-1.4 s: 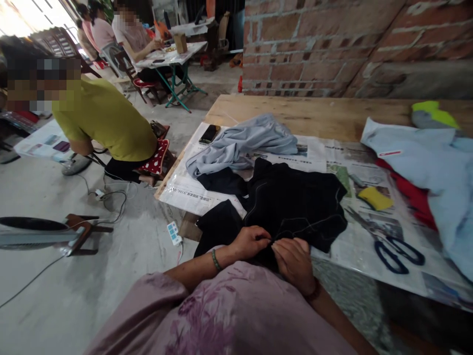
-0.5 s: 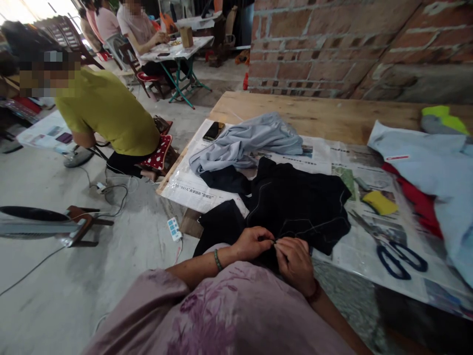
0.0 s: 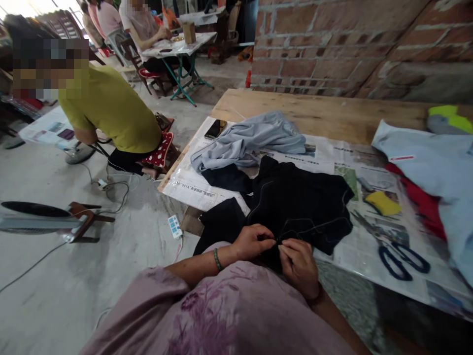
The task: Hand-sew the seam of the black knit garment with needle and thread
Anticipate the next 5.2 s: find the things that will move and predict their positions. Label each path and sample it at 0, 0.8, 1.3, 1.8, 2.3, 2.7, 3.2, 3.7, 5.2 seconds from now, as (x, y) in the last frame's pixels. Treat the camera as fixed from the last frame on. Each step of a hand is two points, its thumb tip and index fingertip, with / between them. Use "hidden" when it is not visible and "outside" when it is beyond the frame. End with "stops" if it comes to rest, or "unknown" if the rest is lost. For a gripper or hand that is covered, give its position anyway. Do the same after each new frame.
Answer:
sewing needle with white thread: (279, 244) (282, 222) (277, 206) (278, 213) (278, 213) (278, 214) (280, 217) (281, 229) (288, 240)
left hand: (275, 242)/(275, 239) (273, 225)/(275, 224) (269, 208)/(271, 210) (272, 215)/(272, 217) (272, 216)/(273, 215) (272, 217)/(275, 219) (273, 221)/(272, 222) (278, 231)/(279, 232) (278, 233)/(280, 238)
right hand: (282, 249)/(278, 248) (288, 224)/(287, 221) (282, 203)/(280, 204) (284, 211)/(281, 213) (283, 209)/(280, 211) (283, 213)/(279, 215) (285, 214)/(283, 214) (286, 230)/(285, 231) (293, 248)/(288, 244)

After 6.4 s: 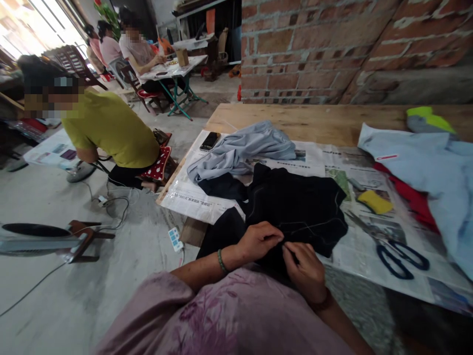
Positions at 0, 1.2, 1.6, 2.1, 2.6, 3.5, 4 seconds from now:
left hand: (280, 238)/(284, 239) (273, 246)/(278, 244) (273, 245)/(275, 247) (274, 244)/(276, 244) (276, 245)/(275, 248) (273, 243)/(277, 243) (269, 248)/(276, 249)

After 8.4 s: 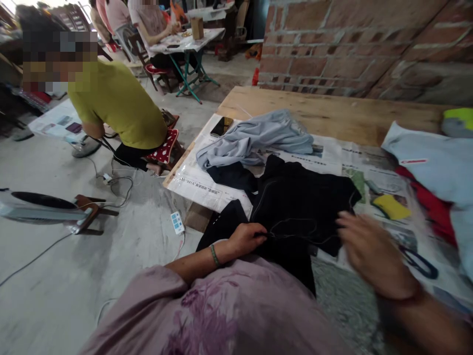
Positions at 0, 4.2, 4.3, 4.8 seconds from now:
sewing needle with white thread: (339, 216) hidden (293, 247) (277, 234)
left hand: (264, 238)/(268, 235) (253, 234)/(255, 229) (254, 235)/(256, 229) (256, 236)/(258, 231)

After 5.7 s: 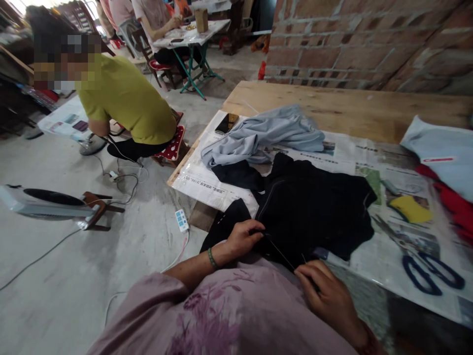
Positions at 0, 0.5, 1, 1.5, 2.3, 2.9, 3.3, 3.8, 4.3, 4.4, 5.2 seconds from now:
sewing needle with white thread: (304, 258) (328, 267) (307, 236) (355, 258) (315, 233) (353, 240) (350, 240) (341, 233) stops
left hand: (261, 234)/(265, 229) (262, 234)/(265, 229) (260, 233)/(264, 229) (253, 221)/(255, 219) (252, 221)/(253, 218) (264, 237)/(264, 238) (263, 237)/(266, 240) (262, 232)/(270, 225) (273, 241)/(275, 240) (271, 242)/(274, 242) (245, 245)/(245, 246)
right hand: (301, 273)/(296, 275) (320, 278)/(317, 281) (301, 244)/(297, 241) (345, 261)/(347, 278) (308, 243)/(306, 235) (346, 250)/(343, 246) (342, 249)/(338, 244) (331, 239)/(329, 236) (330, 237)/(327, 234) stops

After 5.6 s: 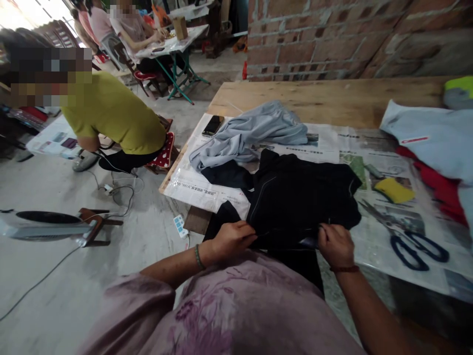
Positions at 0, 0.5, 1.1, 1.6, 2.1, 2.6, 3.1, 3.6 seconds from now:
left hand: (256, 238)/(255, 236) (266, 235)/(263, 237) (250, 242)/(247, 245) (251, 250)/(244, 251) (280, 241)/(280, 237) (277, 241)/(281, 240) (279, 252)/(281, 239) (281, 246)/(282, 247)

